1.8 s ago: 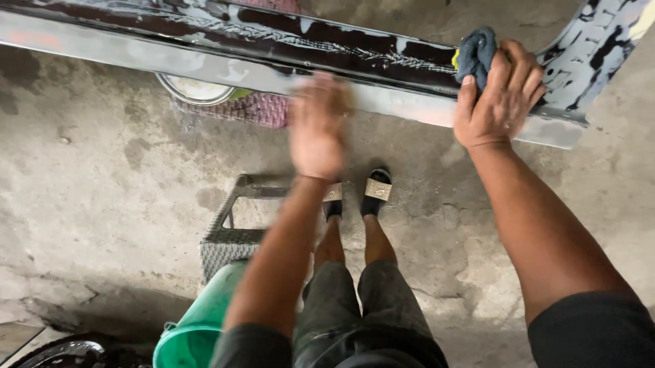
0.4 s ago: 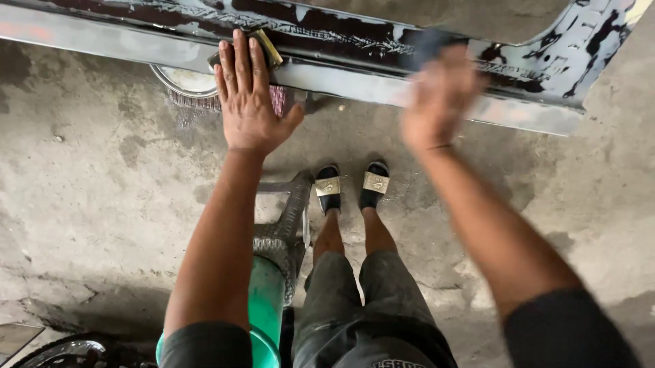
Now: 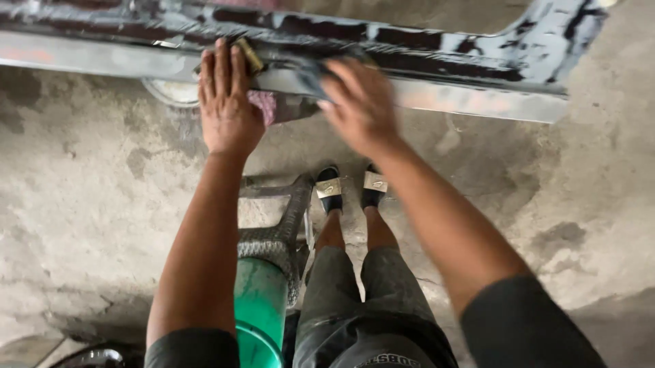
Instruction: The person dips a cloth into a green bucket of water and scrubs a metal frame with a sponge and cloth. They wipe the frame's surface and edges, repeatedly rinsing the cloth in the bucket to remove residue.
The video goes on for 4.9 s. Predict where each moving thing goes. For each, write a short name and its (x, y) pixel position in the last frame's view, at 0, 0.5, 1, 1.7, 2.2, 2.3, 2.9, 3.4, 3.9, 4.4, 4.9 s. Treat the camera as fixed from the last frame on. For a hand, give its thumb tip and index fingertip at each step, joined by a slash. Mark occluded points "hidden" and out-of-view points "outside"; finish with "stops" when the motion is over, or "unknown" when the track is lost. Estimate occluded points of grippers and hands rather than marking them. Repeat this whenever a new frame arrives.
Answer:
dark blue-gray cloth with yellow trim: (327, 75) (562, 70) (565, 50) (567, 47) (553, 51) (557, 54) (557, 58) (559, 58) (563, 57) (561, 59) (557, 63)
dark sanding sponge with yellow edge: (235, 59) (247, 63) (264, 60) (419, 41) (516, 69) (510, 68) (496, 70) (538, 74) (531, 76) (531, 75) (508, 46)
left hand: (238, 104)/(229, 45) (242, 86)/(245, 45) (259, 78)/(277, 57) (417, 49)/(423, 42) (513, 82)/(520, 74) (501, 71)/(511, 67) (499, 72)/(500, 68) (534, 74)/(542, 65) (524, 77)/(531, 72) (531, 73)/(531, 66) (513, 51)/(504, 45)
right hand: (321, 99)/(324, 79) (564, 77)/(573, 70) (568, 52)/(573, 57) (562, 52)/(577, 50) (558, 53)/(556, 57) (564, 54)/(555, 59) (569, 56)/(553, 60) (567, 62)/(553, 64) (571, 60)/(560, 59) (569, 61)/(557, 60) (560, 64)/(552, 64)

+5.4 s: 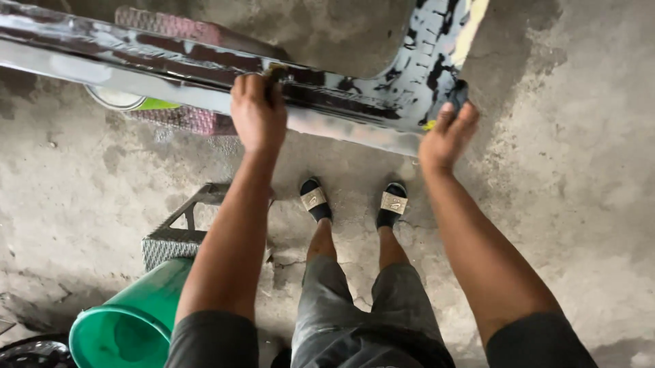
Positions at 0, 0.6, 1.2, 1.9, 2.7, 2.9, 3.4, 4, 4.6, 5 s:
dark blue-gray cloth with yellow trim: (449, 102) (248, 90) (361, 120) (376, 120) (310, 213) (308, 265) (383, 183) (391, 107) (426, 99) (426, 99)
dark sanding sponge with yellow edge: (271, 80) (225, 138) (204, 141) (230, 156) (310, 177) (329, 192) (321, 183) (322, 185) (397, 165) (463, 135)
left hand: (277, 86)/(266, 87) (231, 133)/(226, 136) (205, 138)/(204, 134) (232, 155)/(231, 151) (304, 169)/(314, 158) (324, 175)/(339, 170) (317, 180)/(322, 170) (317, 183)/(323, 174) (396, 162)/(403, 153) (424, 175)/(424, 128)
right hand: (450, 105)/(464, 100) (251, 120)/(245, 85) (349, 138)/(361, 123) (373, 144)/(380, 120) (333, 188)/(330, 189) (329, 230)/(333, 213) (395, 155)/(403, 148) (419, 87)/(425, 72) (410, 175)/(416, 144) (465, 142)/(472, 131)

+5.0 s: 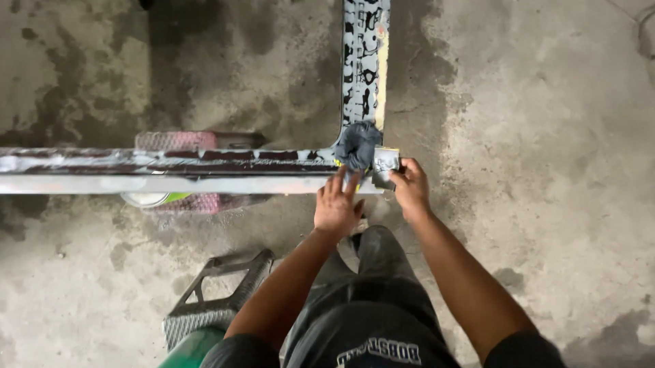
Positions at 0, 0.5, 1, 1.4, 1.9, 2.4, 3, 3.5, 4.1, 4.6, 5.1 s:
dark blue-gray cloth with yellow trim: (357, 145) (366, 77) (357, 116) (353, 93) (351, 75) (351, 85) (354, 75) (352, 72) stops
dark sanding sponge with yellow edge: (386, 168) (391, 160) (393, 108) (385, 89) (384, 74) (382, 53) (383, 100) (381, 98) (383, 105) (383, 110) (382, 98)
left hand: (361, 203)/(352, 169) (381, 105)/(380, 78) (360, 151)/(366, 127) (361, 128)/(357, 99) (359, 99)/(354, 72) (360, 119)/(350, 88) (359, 98)/(348, 73) stops
right hand: (388, 173)/(392, 164) (396, 161)/(399, 149) (392, 109)/(401, 96) (388, 86)/(380, 75) (369, 98)/(368, 75) (367, 81)/(367, 54) (378, 127)/(369, 104) (375, 121)/(369, 101) (375, 121)/(371, 105) (375, 131)/(370, 114) (378, 118)/(371, 103)

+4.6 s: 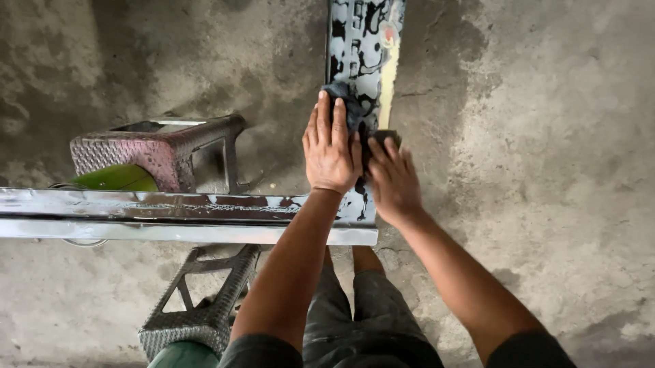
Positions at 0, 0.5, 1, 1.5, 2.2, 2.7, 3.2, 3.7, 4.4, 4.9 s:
dark sanding sponge with yellow edge: (384, 146) (383, 132) (382, 118) (388, 62) (382, 136) (384, 104) (387, 57) (394, 37) (389, 74) (386, 40)
right hand: (372, 173)/(367, 153) (377, 157)/(367, 140) (369, 147)/(369, 124) (373, 93)/(370, 65) (376, 160)/(367, 140) (381, 127)/(369, 100) (368, 87)/(370, 65) (374, 77)/(376, 45) (375, 92)/(373, 64) (370, 74)/(366, 48)

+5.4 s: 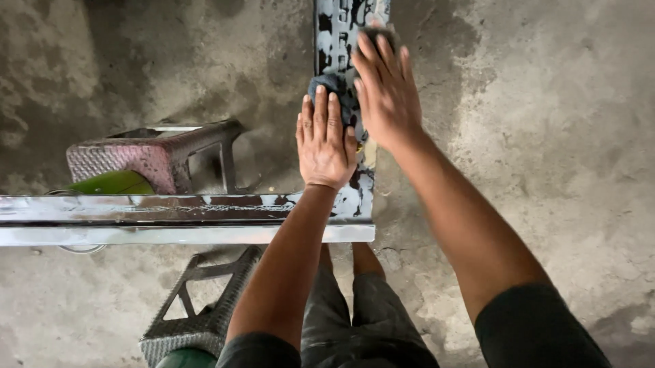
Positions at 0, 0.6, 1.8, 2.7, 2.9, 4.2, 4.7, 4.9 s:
dark blue-gray cloth with yellow trim: (332, 98) (331, 98) (327, 96) (331, 95) (328, 91) hidden (345, 134) (347, 31)
dark sanding sponge with yellow edge: (377, 44) (373, 39) (371, 28) (376, 154) (377, 38) (377, 161) (398, 188) (406, 179)
right hand: (361, 80)/(356, 52) (357, 75)/(353, 50) (356, 74)/(354, 45) (362, 176)/(360, 155) (359, 74)/(357, 45) (363, 168)/(377, 148) (389, 197)/(401, 170) (399, 186)/(407, 171)

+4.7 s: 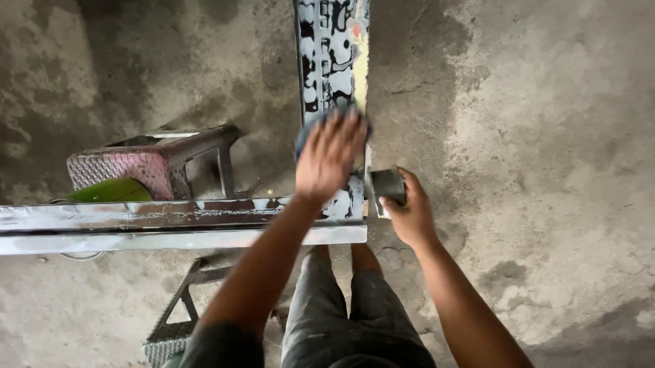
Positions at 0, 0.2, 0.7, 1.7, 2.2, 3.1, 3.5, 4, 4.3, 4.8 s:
dark blue-gray cloth with yellow trim: (332, 138) (327, 38) (323, 183) (322, 118) (314, 119) (313, 111) stops
dark sanding sponge with yellow edge: (387, 190) (394, 180) (388, 165) (354, 140) (356, 125) (355, 63) (354, 150) (350, 172) (339, 64) (347, 57)
left hand: (340, 147)/(362, 120) (339, 72)/(361, 24) (337, 199)/(353, 181) (326, 134)/(316, 102) (325, 130)/(312, 98) (327, 129)/(311, 96) (327, 129)/(310, 96) (330, 129)/(310, 97) stops
right hand: (378, 199)/(388, 171) (387, 188)/(395, 172) (373, 166)/(386, 155) (351, 165)/(347, 145) (343, 151)/(344, 117) (351, 104)/(342, 71) (343, 169)/(335, 146) (340, 191)/(332, 167) (335, 106)/(323, 73) (336, 102)/(331, 63)

